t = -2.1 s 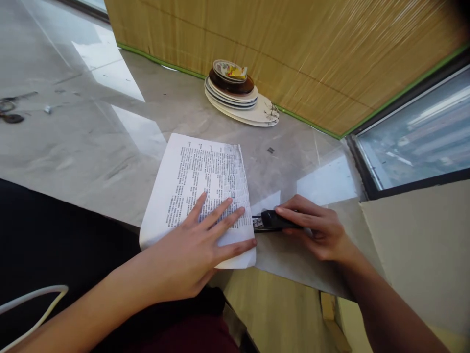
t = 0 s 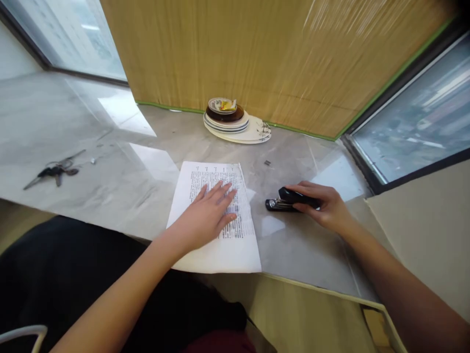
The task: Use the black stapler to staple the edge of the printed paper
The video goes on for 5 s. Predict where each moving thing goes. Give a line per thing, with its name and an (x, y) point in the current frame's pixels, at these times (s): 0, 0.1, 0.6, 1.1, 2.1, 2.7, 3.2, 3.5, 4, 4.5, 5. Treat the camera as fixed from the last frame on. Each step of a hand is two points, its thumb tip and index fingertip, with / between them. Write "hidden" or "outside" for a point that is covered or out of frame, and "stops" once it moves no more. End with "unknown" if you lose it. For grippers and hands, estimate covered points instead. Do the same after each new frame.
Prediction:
black stapler: (292, 200) (291, 199) (288, 199) (306, 199) (282, 226) (274, 223) (274, 219) (273, 219) (268, 222) (281, 207) (288, 197)
printed paper sheets: (214, 216) (217, 216) (217, 211) (217, 211) (210, 206) (211, 209) (210, 210) (210, 210) (210, 210) (210, 210) (231, 202)
left hand: (236, 217)/(239, 195) (237, 210)/(239, 187) (236, 207)/(239, 185) (235, 206)/(241, 190) (221, 250)/(240, 225) (232, 262)/(251, 239) (233, 265)/(252, 243) (232, 265)/(252, 243) (231, 264)/(252, 243) (231, 265)/(250, 243) (241, 257)/(258, 229)
right hand: (293, 203)/(286, 187) (291, 203)/(283, 185) (286, 205)/(279, 183) (321, 208)/(301, 189) (280, 233)/(272, 219) (276, 229)/(262, 212) (275, 223)/(261, 207) (274, 223)/(259, 208) (273, 225)/(251, 213) (285, 207)/(273, 194) (283, 202)/(282, 191)

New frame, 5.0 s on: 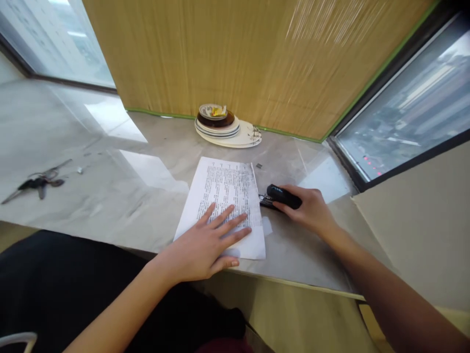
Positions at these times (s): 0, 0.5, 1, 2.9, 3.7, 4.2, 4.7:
black stapler: (280, 198) (214, 193) (145, 191) stops
printed paper sheets: (224, 206) (150, 203) stops
left hand: (236, 261)/(252, 232) (180, 204)/(185, 200) (160, 207)/(166, 203) unknown
right hand: (275, 203)/(273, 193) (213, 202)/(217, 196) (265, 189)/(263, 192) unknown

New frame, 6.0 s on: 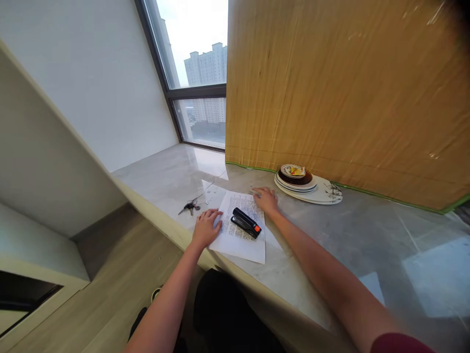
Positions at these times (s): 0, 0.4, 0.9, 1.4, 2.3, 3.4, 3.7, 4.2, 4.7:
black stapler: (246, 223) (246, 223) (246, 223) (246, 223) (257, 229) (258, 226) (259, 225) (262, 226) (266, 222)
left hand: (219, 222)/(222, 215) (219, 223)/(222, 215) (219, 223)/(222, 215) (219, 222)/(222, 215) (234, 200)/(248, 196) (247, 216)/(244, 213) (248, 220)/(248, 215) (252, 226)/(248, 222) (245, 217)/(246, 215)
right hand: (256, 195)/(253, 191) (256, 196)/(253, 194) (250, 199)/(244, 198) (248, 200)/(242, 200) (261, 232)/(260, 229) (260, 231)/(262, 229) (260, 231)/(262, 228) (261, 231)/(262, 228) (264, 224)/(262, 219)

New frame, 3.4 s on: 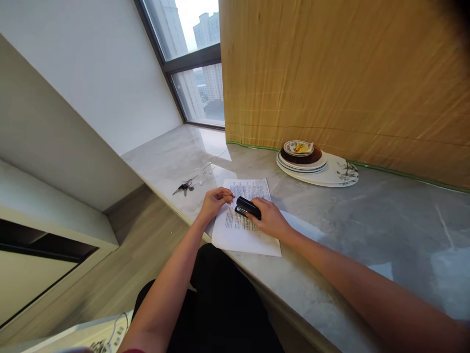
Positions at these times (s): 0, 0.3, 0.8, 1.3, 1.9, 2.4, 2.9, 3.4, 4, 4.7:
black stapler: (248, 209) (249, 208) (252, 209) (256, 205) (259, 204) (268, 210) (271, 215) (268, 223) (279, 202) (273, 206)
left hand: (235, 198)/(233, 195) (236, 202)/(237, 197) (239, 208)/(235, 204) (234, 199)/(235, 197) (220, 193)/(223, 189) (225, 194)/(224, 193) (222, 193)/(224, 191) (239, 182)/(241, 181) (250, 185)/(252, 185) (257, 212)/(260, 202)
right hand: (248, 214)/(250, 211) (248, 213)/(251, 211) (248, 213)/(250, 210) (252, 207)/(252, 202) (260, 207)/(259, 203) (269, 216)/(270, 210) (272, 219)/(273, 214) (273, 230)/(272, 223) (282, 208)/(283, 204) (276, 211)/(275, 202)

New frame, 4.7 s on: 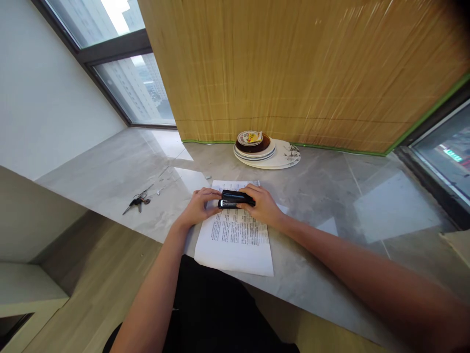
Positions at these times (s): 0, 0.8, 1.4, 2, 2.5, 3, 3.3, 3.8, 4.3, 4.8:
left hand: (222, 210)/(223, 199) (222, 211)/(222, 202) (222, 209)/(220, 204) (223, 209)/(219, 205) (223, 210)/(219, 205) (200, 184)/(209, 182) (208, 199)/(216, 195) (203, 193)/(206, 187) (228, 189)/(224, 184) (249, 202)/(254, 193)
right hand: (238, 204)/(236, 195) (253, 185)/(252, 195) (255, 190)/(255, 200) (254, 189)/(260, 201) (252, 188)/(254, 199) (241, 204)/(234, 199) (240, 211)/(229, 213) (240, 202)/(238, 193) (235, 213)/(232, 200) (242, 205)/(233, 203)

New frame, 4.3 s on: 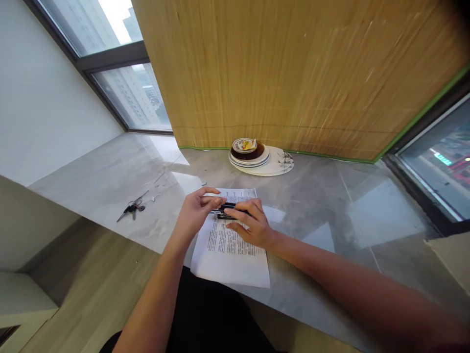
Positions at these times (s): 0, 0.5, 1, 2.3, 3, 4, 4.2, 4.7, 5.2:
black stapler: (234, 211) (233, 206) (239, 212) (237, 213) (237, 210) (247, 203) (283, 214) (291, 246) (273, 244)
left hand: (221, 199)/(218, 194) (242, 213)/(247, 204) (200, 185)/(201, 183) (214, 209)/(216, 209) (213, 214)/(217, 214) (224, 222)/(224, 213) stops
right hand: (228, 223)/(226, 210) (235, 216)/(226, 214) (273, 184)/(267, 183) (237, 216)/(232, 205) (238, 215)/(232, 205) (250, 207)/(247, 198) (281, 218)/(277, 208) (291, 254)/(280, 241) (278, 251)/(260, 241)

